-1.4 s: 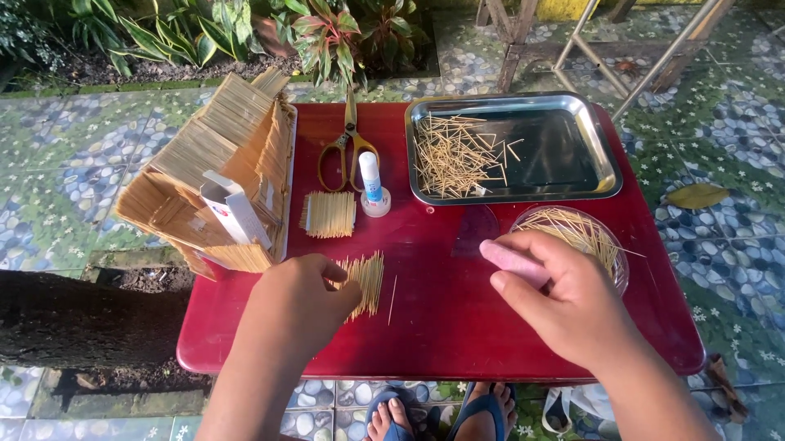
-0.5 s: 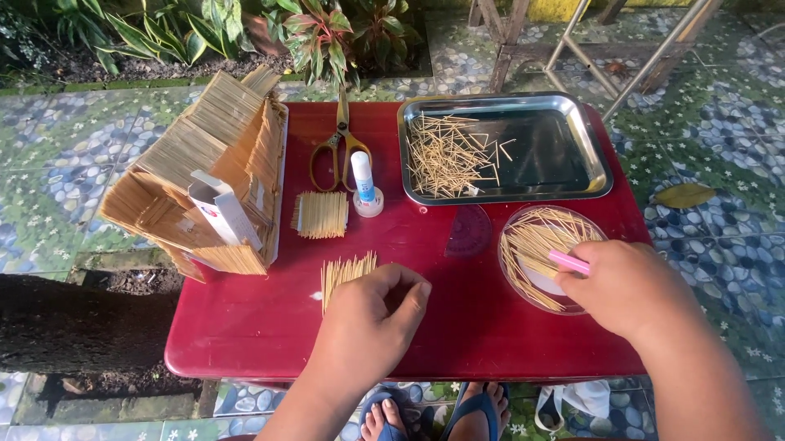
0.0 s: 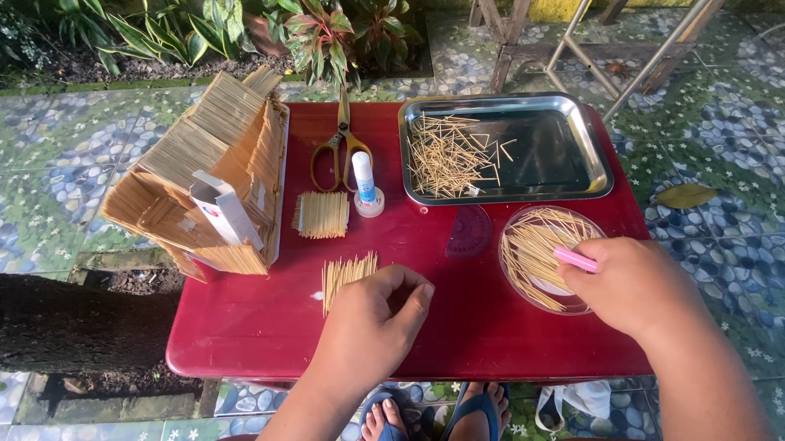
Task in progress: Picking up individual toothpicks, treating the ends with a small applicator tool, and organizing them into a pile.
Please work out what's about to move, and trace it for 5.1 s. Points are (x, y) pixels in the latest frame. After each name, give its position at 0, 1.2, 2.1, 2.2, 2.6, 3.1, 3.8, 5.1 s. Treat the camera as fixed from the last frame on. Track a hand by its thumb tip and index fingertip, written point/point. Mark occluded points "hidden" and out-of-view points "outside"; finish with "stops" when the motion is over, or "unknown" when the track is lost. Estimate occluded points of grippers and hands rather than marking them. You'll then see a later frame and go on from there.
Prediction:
small pink applicator tool: (575, 260) (582, 253) (483, 283) (485, 280) (472, 281) (480, 279) (477, 291) (487, 279)
wooden toothpick: hidden hidden (433, 280) (434, 274) (433, 272) (437, 276) (445, 286) (449, 294)
left hand: (424, 289)/(428, 303) (430, 291)/(432, 303) (438, 289)/(445, 291) (441, 291)/(447, 290) (434, 288)/(435, 290) (436, 293)/(439, 299) (442, 301)/(445, 305) (437, 302)/(443, 312)
right hand: (563, 269)/(574, 283) (562, 268)/(575, 280) (454, 295)/(468, 313) (457, 292)/(473, 309) (464, 276)/(471, 310) (471, 288)/(456, 291) (456, 310)/(450, 296) (470, 288)/(460, 275)

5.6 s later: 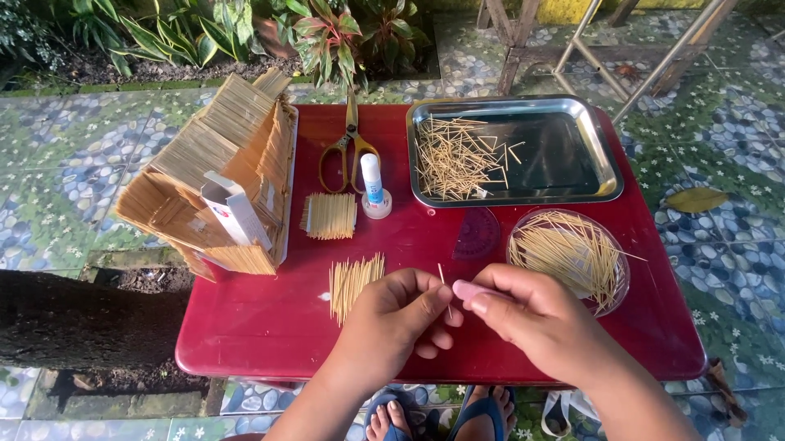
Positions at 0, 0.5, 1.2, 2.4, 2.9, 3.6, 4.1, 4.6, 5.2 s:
small pink applicator tool: (478, 293) (482, 294) (485, 296) (471, 183) (560, 240) (601, 259) (506, 275) (482, 284) (481, 289)
wooden toothpick: (444, 290) (456, 298) (458, 304) hidden hidden hidden hidden hidden hidden
wooden toothpick: hidden hidden hidden hidden hidden hidden (467, 275) (434, 292) (444, 296)
left hand: (444, 291)/(449, 302) (454, 311)/(456, 318) (455, 314)/(457, 321) (426, 279)/(443, 276) (419, 270)/(436, 270) (413, 287)/(431, 286) (446, 294)/(452, 293) (434, 290)/(441, 286) (446, 308)/(455, 299)
right hand: (466, 296)/(470, 324) (470, 296)/(464, 317) (470, 300)/(462, 317) (451, 194)/(463, 161) (540, 255)/(551, 260) (574, 265)/(584, 277) (472, 295)/(475, 309) (472, 276)/(475, 309) (475, 293)/(462, 304)

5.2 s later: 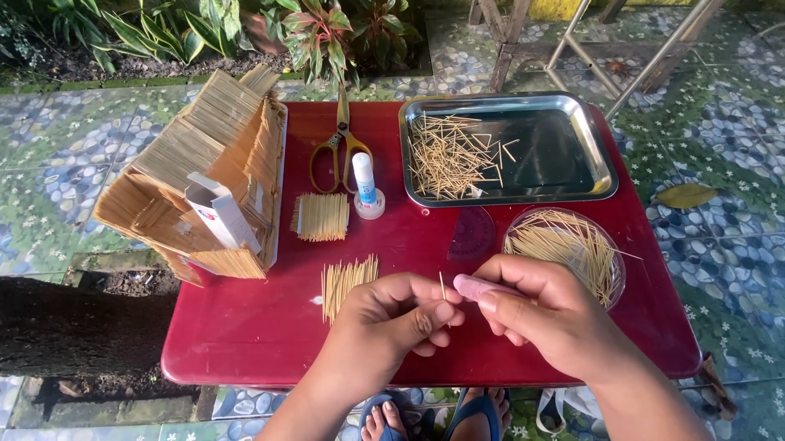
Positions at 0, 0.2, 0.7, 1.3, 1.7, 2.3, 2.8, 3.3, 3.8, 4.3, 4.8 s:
small pink applicator tool: (482, 289) (480, 290) (489, 285) (486, 287) (485, 287) (481, 296) (481, 306) (489, 263) (477, 306) stops
wooden toothpick: (444, 296) (444, 298) (452, 325) (451, 348) (449, 348) (446, 304) (451, 317) (448, 313) (457, 302) stops
left hand: (446, 309)/(455, 299) (444, 310)/(457, 302) (454, 337)/(471, 326) (461, 371)/(471, 355) (459, 374)/(465, 354) (450, 321)/(447, 318) (456, 331)/(457, 327) (452, 322)/(453, 328) (448, 318)/(456, 327) (431, 301)/(430, 299) (463, 333)/(464, 332)
right hand: (476, 294)/(462, 305) (476, 294)/(458, 305) (484, 290)/(467, 299) (479, 290)/(465, 301) (479, 292)/(462, 300) (483, 301)/(462, 306) (474, 315)/(469, 328) (476, 271)/(467, 281) (460, 309)/(465, 334) (466, 328)/(447, 325) (455, 313)/(477, 343)

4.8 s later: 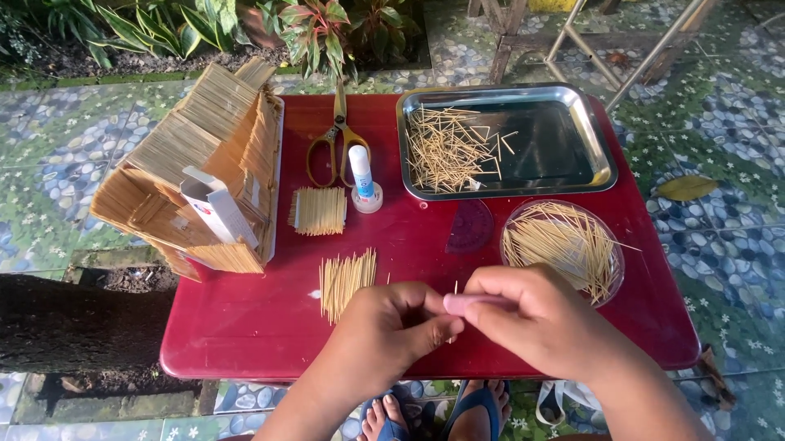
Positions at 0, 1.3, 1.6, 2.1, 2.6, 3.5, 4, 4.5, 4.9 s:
small pink applicator tool: (476, 304) (524, 232) (577, 230) (567, 256) (539, 247) (484, 261) (470, 298) (496, 255) (486, 289)
wooden toothpick: hidden hidden hidden hidden (500, 271) (447, 284) (449, 288) (449, 289) (438, 289)
left hand: (461, 326)/(461, 325) (354, 286)/(344, 278) (351, 274)/(337, 281) (412, 285)/(418, 292) (447, 301)/(447, 290) (441, 302)/(441, 312) (440, 304)/(446, 319) (439, 307)/(442, 324) (424, 295)/(423, 306)
right hand: (452, 306)/(474, 336) (518, 236)/(537, 277) (570, 244)/(564, 262) (561, 269)/(578, 287) (500, 268)/(496, 276) (479, 264)/(480, 292) (451, 303)/(458, 327) (481, 266)/(470, 255) (472, 300)/(451, 290)

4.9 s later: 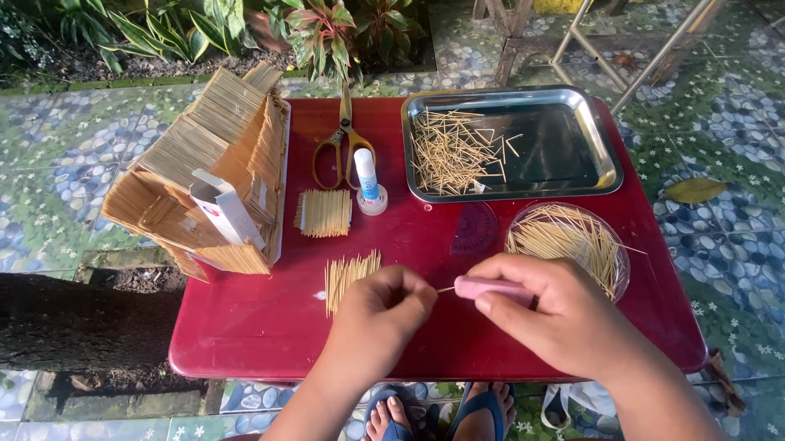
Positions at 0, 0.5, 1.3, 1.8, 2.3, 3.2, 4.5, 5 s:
small pink applicator tool: (491, 290) (491, 281) (490, 261) (481, 295) (564, 245) (561, 248) (485, 303) (467, 302)
wooden toothpick: (443, 290) (426, 286) (454, 293) (451, 292) hidden hidden hidden hidden
left hand: (429, 296)/(428, 307) (426, 283)/(423, 293) (449, 309)/(450, 323) (447, 309)/(452, 320) (350, 292)/(350, 308) (429, 290)/(431, 287) (451, 311)/(451, 325) (448, 312)/(452, 327)
right hand: (477, 301)/(455, 291) (476, 287)/(461, 291) (477, 272)/(463, 255) (467, 305)/(456, 309) (563, 263)/(556, 267) (533, 263)/(538, 274) (477, 292)/(481, 331) (453, 306)/(474, 335)

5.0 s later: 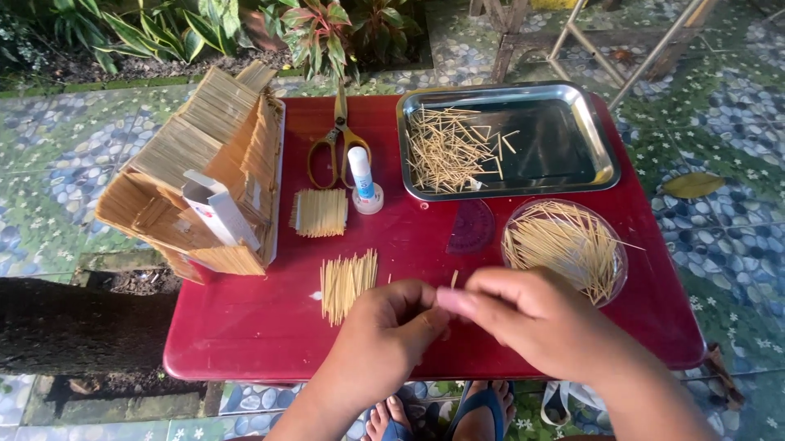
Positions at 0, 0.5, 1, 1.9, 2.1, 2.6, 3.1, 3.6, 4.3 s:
small pink applicator tool: (464, 301) (486, 242) (456, 292) (485, 255) (463, 286) (498, 243) (580, 246) (573, 252) (486, 284)
wooden toothpick: (451, 289) (450, 294) (435, 279) (446, 292) (447, 301) (422, 284) hidden hidden hidden
left hand: (445, 312)/(448, 326) (438, 312)/(449, 322) (439, 293)/(440, 302) (441, 304)/(453, 316) (444, 312)/(453, 324) (417, 308)/(428, 317) (338, 294)/(331, 296) (406, 294)/(404, 303) (449, 297)/(452, 297)
right hand: (449, 305)/(471, 334) (489, 252)/(488, 281) (449, 291)/(461, 328) (481, 261)/(488, 289) (449, 289)/(461, 323) (493, 244)/(511, 288) (574, 263)/(583, 267) (571, 265)/(580, 275) (460, 303)/(498, 313)

